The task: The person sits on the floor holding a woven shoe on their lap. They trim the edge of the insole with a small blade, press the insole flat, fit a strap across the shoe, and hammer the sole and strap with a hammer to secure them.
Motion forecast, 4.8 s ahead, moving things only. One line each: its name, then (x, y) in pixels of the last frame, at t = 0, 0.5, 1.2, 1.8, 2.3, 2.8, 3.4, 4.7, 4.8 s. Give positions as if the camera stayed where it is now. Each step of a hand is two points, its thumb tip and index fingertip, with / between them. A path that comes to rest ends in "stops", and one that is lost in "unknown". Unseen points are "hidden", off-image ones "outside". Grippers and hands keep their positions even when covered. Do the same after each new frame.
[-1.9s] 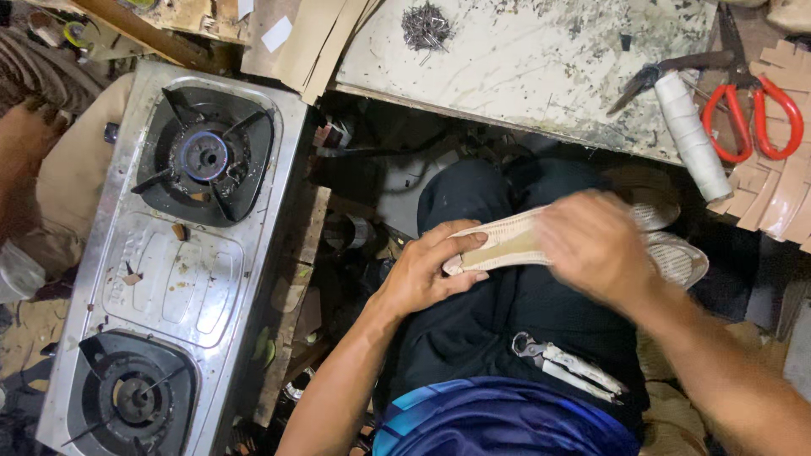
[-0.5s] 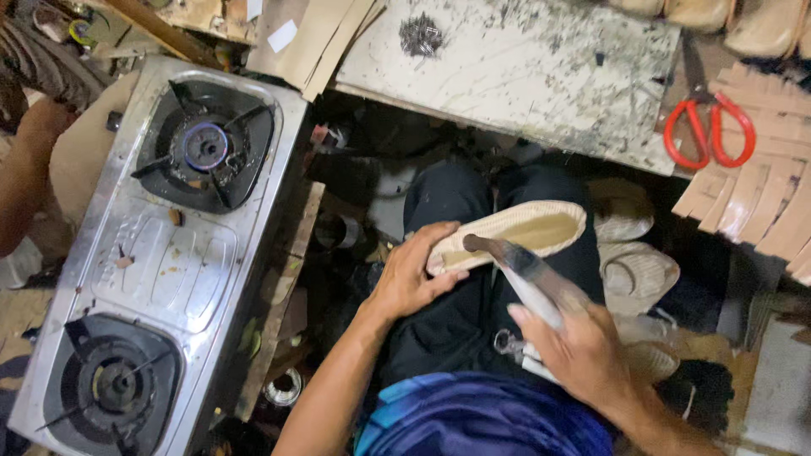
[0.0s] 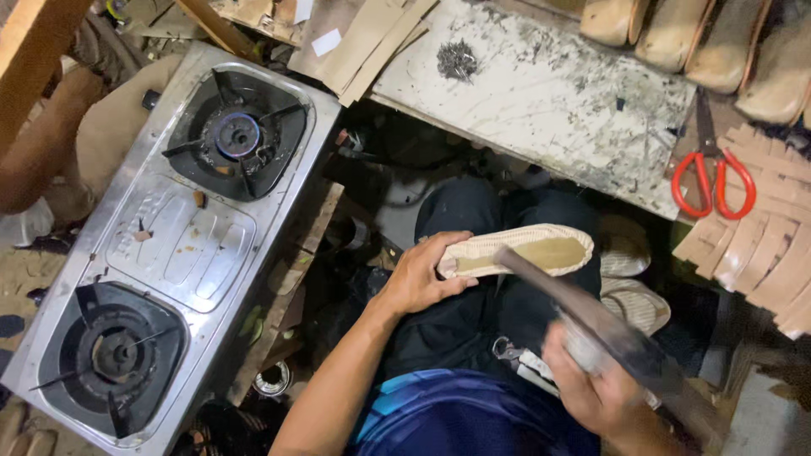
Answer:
beige woven shoe on a last: (517, 252) (519, 248) (516, 242) (519, 246) (513, 240) (512, 240) (527, 308) (515, 312) (499, 317)
hammer with white wrapped handle: (589, 348) (623, 384) (539, 278) (583, 285) (654, 302) (607, 282) (625, 136) (643, 145) (643, 145)
left hand: (467, 285)/(465, 236) (471, 276)/(463, 228) (469, 276)/(464, 230) (485, 252)/(491, 218) (480, 255)/(483, 223) (486, 269)/(488, 221) (502, 343)/(520, 283) (494, 356)/(508, 287) (491, 348)/(504, 295)
right hand: (545, 341)/(549, 323) (545, 341)/(545, 318) (528, 302)/(545, 283) (564, 308)/(576, 284) (609, 319)/(619, 296) (574, 297)/(589, 270) (610, 174)/(629, 138) (537, 316)/(532, 290) (539, 324)/(537, 297)

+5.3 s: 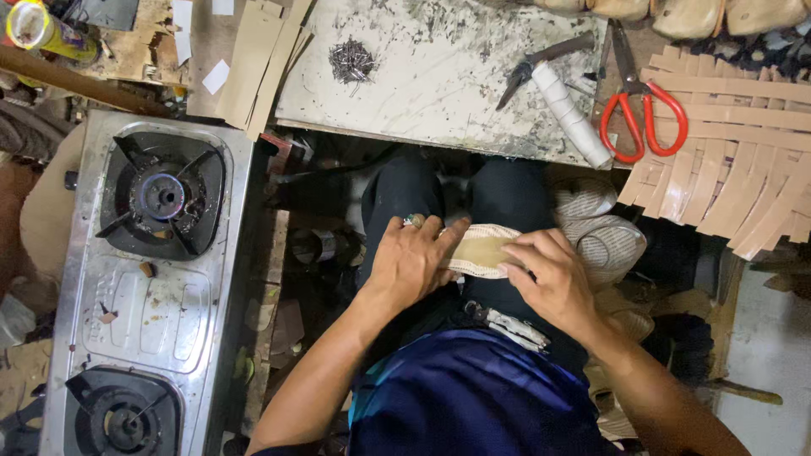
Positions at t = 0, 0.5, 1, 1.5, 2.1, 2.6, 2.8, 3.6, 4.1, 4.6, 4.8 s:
beige woven shoe on a last: (479, 251) (494, 234) (435, 279) (453, 288) (450, 285) (451, 281) (433, 263) (466, 216) stops
pincers with white wrapped handles: (508, 327) (508, 327) (508, 327) (508, 327) (508, 327) (508, 327) (508, 327) (456, 283) (466, 286) (473, 279) (474, 276)
left hand: (453, 277)/(463, 221) (499, 256)/(489, 214) (432, 278)/(401, 241) (458, 295)/(418, 249) (458, 290)/(419, 248) (453, 283)/(423, 250) (408, 261)/(388, 237) (424, 255)/(422, 221) (432, 269)/(431, 242) (428, 264)/(426, 233) (424, 266)/(433, 232)
right hand: (505, 268)/(507, 249) (541, 252)/(543, 243) (476, 277)/(474, 264) (488, 292)/(484, 274) (486, 282)/(486, 264) (487, 274)/(489, 263) (508, 298)/(517, 290) (465, 302)/(451, 281) (475, 295)/(455, 281) (468, 286)/(465, 259) (470, 283)/(466, 259)

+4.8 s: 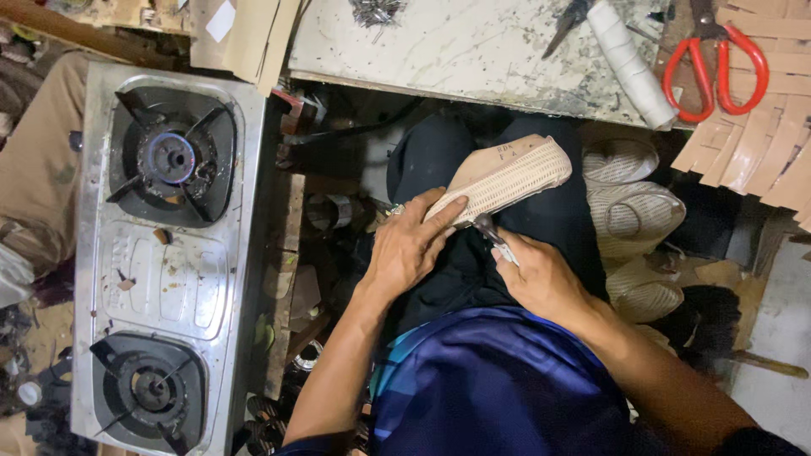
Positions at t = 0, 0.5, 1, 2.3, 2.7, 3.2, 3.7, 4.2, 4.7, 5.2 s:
pincers with white wrapped handles: (499, 246) (483, 255) (491, 253) (495, 247) (488, 261) (496, 252) (485, 245) (529, 254) (497, 237) (511, 242)
left hand: (447, 235)/(459, 199) (451, 240)/(468, 203) (455, 241)/(473, 206) (459, 224)/(475, 189) (463, 234)/(478, 196) (460, 231)/(476, 194) (473, 218)/(483, 183) (462, 221)/(486, 180) (450, 226)/(479, 170) (454, 226)/(475, 164)
right hand: (495, 253)/(491, 228) (494, 266)/(476, 246) (493, 265)/(476, 252) (492, 257)/(489, 243) (487, 271)/(473, 250) (494, 261)/(489, 234) (495, 264)/(499, 245) (514, 261)/(515, 241) (496, 244)/(502, 241) (490, 243)/(492, 233)

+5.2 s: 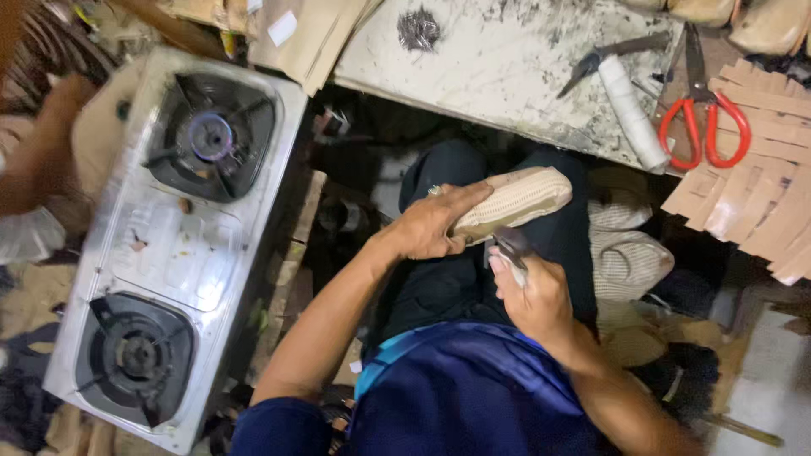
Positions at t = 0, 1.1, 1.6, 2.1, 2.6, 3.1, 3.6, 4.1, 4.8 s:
beige woven shoe on a last: (507, 203) (522, 183) (506, 232) (518, 239) (515, 255) (534, 260) stops
pincers with white wrapped handles: (509, 258) (546, 332) (582, 344) stops
red-handled scissors: (701, 104) (701, 104) (701, 104) (701, 104) (701, 104) (701, 104) (658, 98) stops
plain tan strap: hidden outside outside outside outside (808, 115) (795, 119) (772, 122) (779, 133)
left hand: (456, 241)/(483, 186) (479, 191)/(470, 152) (452, 266)/(455, 228) (467, 275)/(482, 237) (499, 287)/(498, 231) (519, 320)/(507, 242) stops
right hand: (489, 258)/(491, 250) (546, 327)/(552, 307) (654, 218)/(664, 212) (752, 179)/(761, 174) (768, 163)/(776, 131) (738, 159)/(750, 137) (634, 122)/(654, 99) (727, 152)/(726, 132) (670, 169)/(671, 168)

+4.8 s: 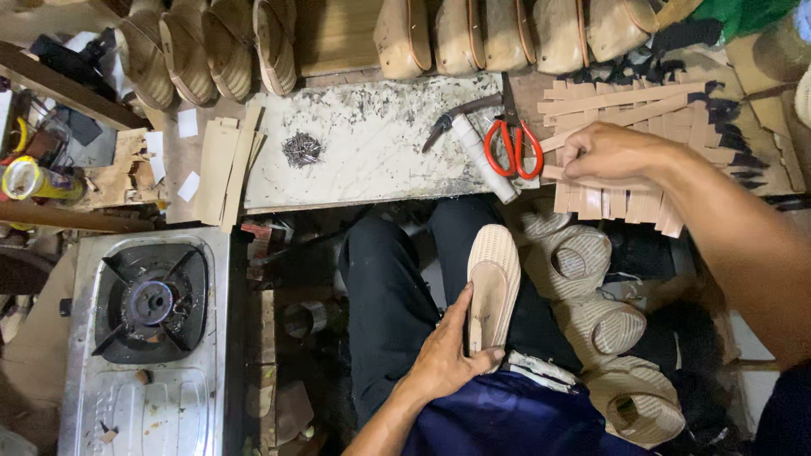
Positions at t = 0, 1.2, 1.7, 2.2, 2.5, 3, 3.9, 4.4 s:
beige woven shoe on a last: (492, 291) (502, 305) (502, 305) (506, 308) (503, 307) (491, 307) (470, 311) (485, 282)
tan strap with buckle: (602, 179) (517, 279) (515, 306) (508, 312) (504, 313) (488, 319) (465, 351) (505, 321)
left hand: (499, 357)/(465, 285) (460, 319)/(479, 300) (461, 308)/(471, 322) (475, 320)/(480, 330) (471, 320)/(475, 330) (462, 326)/(461, 330) (440, 340)/(437, 345) (476, 327)/(464, 334)
right hand: (560, 175)/(563, 172) (573, 249)/(541, 232) (563, 308)/(554, 299) (548, 330)/(543, 331) (537, 330)/(534, 332) (523, 334)/(524, 336) (508, 350)/(513, 330) (516, 343)/(507, 300)

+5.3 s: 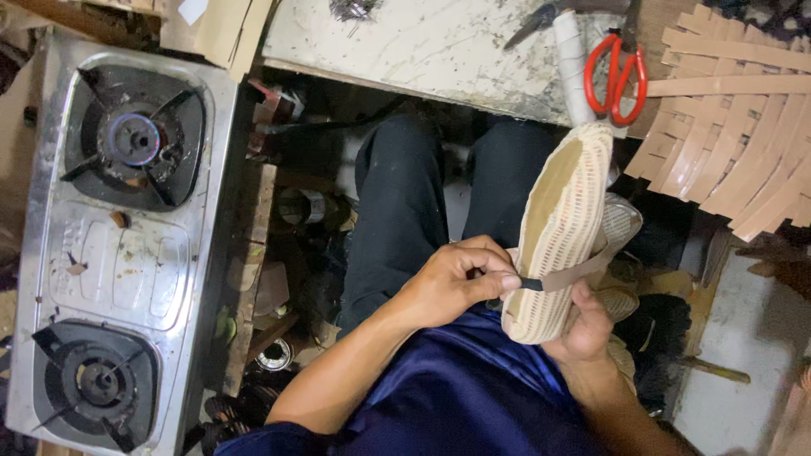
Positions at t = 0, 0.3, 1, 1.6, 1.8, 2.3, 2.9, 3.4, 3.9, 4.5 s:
beige woven shoe on a last: (560, 234) (569, 233) (557, 234) (560, 223) (547, 217) (487, 198) (493, 223) (489, 232) (508, 236) (478, 240)
tan strap with buckle: (573, 272) (582, 265) (570, 267) (566, 269) (543, 245) (476, 247) (501, 267) (499, 264) (490, 265) (471, 262)
left hand: (513, 283)/(514, 283) (523, 277)/(526, 276) (521, 280)/(509, 280) (510, 270)/(498, 215) (514, 285)/(495, 233) (506, 283)/(469, 213) (491, 299)/(440, 218) (481, 302)/(462, 232) (489, 287)/(472, 232) (459, 241)/(462, 223)
right hand: (583, 285)/(552, 245) (593, 281)/(541, 246) (582, 278)/(549, 247) (569, 284)/(546, 239) (531, 263)/(541, 236) (489, 304)/(508, 250) (538, 287)/(539, 290) (533, 277)/(529, 283) (505, 275)/(503, 280) (503, 287)/(494, 284)

